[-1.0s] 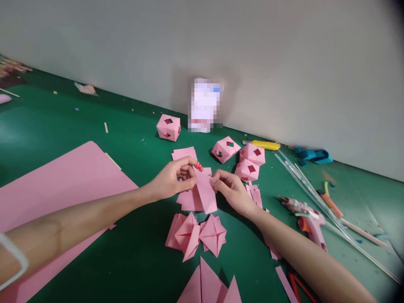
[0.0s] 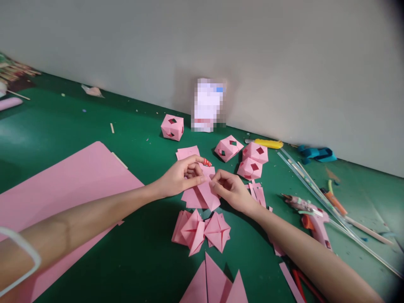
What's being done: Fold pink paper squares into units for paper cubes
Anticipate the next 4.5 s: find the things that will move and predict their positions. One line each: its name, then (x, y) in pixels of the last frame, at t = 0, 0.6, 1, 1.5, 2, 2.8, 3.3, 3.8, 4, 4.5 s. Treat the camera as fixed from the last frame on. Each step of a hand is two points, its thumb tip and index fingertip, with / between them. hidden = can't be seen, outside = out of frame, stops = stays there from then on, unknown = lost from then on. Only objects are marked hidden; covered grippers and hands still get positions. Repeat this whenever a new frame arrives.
creased pink paper square: (208, 188) (205, 187) (205, 186) (205, 182) stops
left hand: (208, 179)/(208, 167) (208, 176)/(208, 164) (209, 176)/(207, 164) (209, 181)/(207, 160) (209, 180)/(207, 156) (206, 178)/(205, 151) (206, 178)/(207, 153) (207, 180)/(208, 160) (207, 180)/(207, 160) (208, 180)/(206, 165)

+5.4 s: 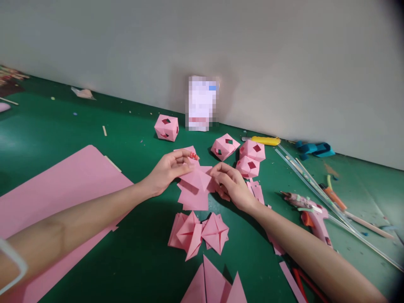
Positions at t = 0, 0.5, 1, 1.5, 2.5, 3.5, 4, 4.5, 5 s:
creased pink paper square: (199, 178) (199, 182) (201, 181) (197, 178) (208, 164) (212, 178) (216, 196) (217, 199) (224, 232)
left hand: (197, 166)/(194, 160) (200, 171)/(200, 167) (198, 166)/(199, 161) (198, 160)/(197, 157) (216, 153)/(208, 137) (212, 174)/(205, 141) (219, 189)/(215, 146) (215, 190)/(215, 149) (227, 225)/(223, 153)
right hand: (212, 173)/(214, 177) (204, 182)/(210, 186) (210, 177)/(215, 184) (210, 177)/(213, 182) (217, 182)/(211, 186) (229, 192)/(227, 181) (260, 180)/(237, 192) (269, 181)/(238, 196) (253, 236)/(244, 216)

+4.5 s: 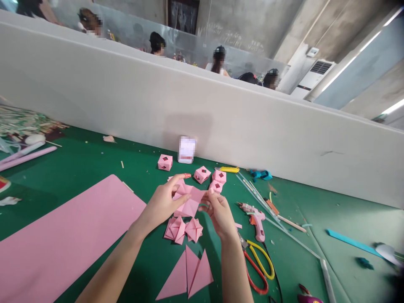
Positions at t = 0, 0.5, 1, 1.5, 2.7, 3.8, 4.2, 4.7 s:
creased pink paper square: (190, 199) (190, 205) (188, 215) (186, 212) (186, 200) (188, 201) (186, 201) (183, 203)
left hand: (189, 194)/(190, 177) (190, 201)/(190, 179) (191, 211)/(192, 188) (187, 213)/(190, 189) (189, 205)/(187, 182) (190, 205)/(190, 184) (188, 203)/(188, 183) (183, 204)/(183, 179)
right hand: (208, 189)/(200, 198) (198, 205)/(199, 202) (193, 226)/(198, 219) (189, 226)/(196, 220) (195, 206)/(195, 206) (201, 201)/(200, 202) (196, 202)/(194, 204) (189, 207)/(191, 216)

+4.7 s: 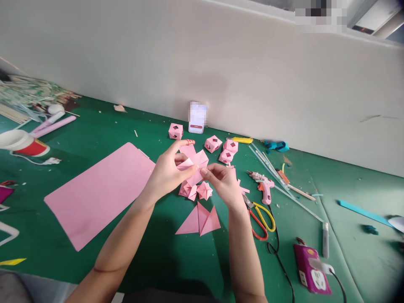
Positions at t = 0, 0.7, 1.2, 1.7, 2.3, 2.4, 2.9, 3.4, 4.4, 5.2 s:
creased pink paper square: (194, 166) (193, 163) (187, 165) (184, 164) (171, 156) (170, 155) (177, 150) (179, 150) (171, 145) (171, 145)
left hand: (194, 167)/(194, 144) (194, 163)/(191, 141) (191, 164)/(189, 143) (186, 161)/(187, 142) (171, 153)/(174, 138) (171, 152)/(172, 137) (177, 148)/(172, 130) (181, 146)/(174, 130) (175, 142)/(166, 127) (175, 141)/(166, 128)

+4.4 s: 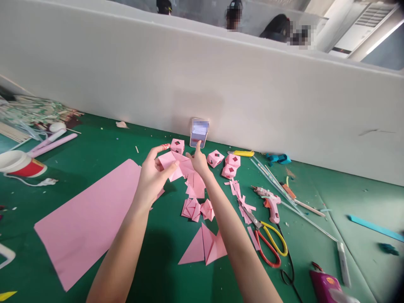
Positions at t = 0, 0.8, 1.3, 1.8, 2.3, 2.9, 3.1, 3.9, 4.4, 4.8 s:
creased pink paper square: (175, 164) (175, 164) (182, 165) (188, 169) (188, 170) (187, 171) stops
left hand: (180, 161)/(170, 146) (180, 160)/(170, 146) (185, 163)/(178, 149) (191, 169)/(187, 153) (193, 170)/(185, 152) (190, 168)/(181, 151) (191, 169)/(183, 152) (192, 173)/(186, 154) (190, 174)/(186, 154) (189, 172)/(182, 152)
right hand: (188, 154)/(199, 141) (190, 154)/(187, 149) (192, 175)/(190, 169) (196, 170)/(197, 174) (196, 172)/(199, 176) (195, 173)/(196, 176) (194, 173)/(197, 177) (198, 171)/(199, 176) (202, 169)/(199, 175) (193, 175)/(194, 183)

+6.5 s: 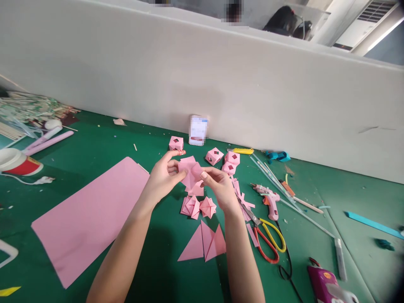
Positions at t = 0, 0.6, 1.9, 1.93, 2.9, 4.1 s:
left hand: (188, 170)/(185, 154) (187, 169)/(182, 151) (193, 172)/(183, 149) (193, 172)/(184, 148) (199, 175)/(191, 153) (196, 171)/(187, 158)
right hand: (201, 172)/(197, 173) (200, 169)/(200, 169) (195, 174)/(195, 175) (195, 174)/(195, 175) (195, 182)/(192, 181) (203, 173)/(199, 171)

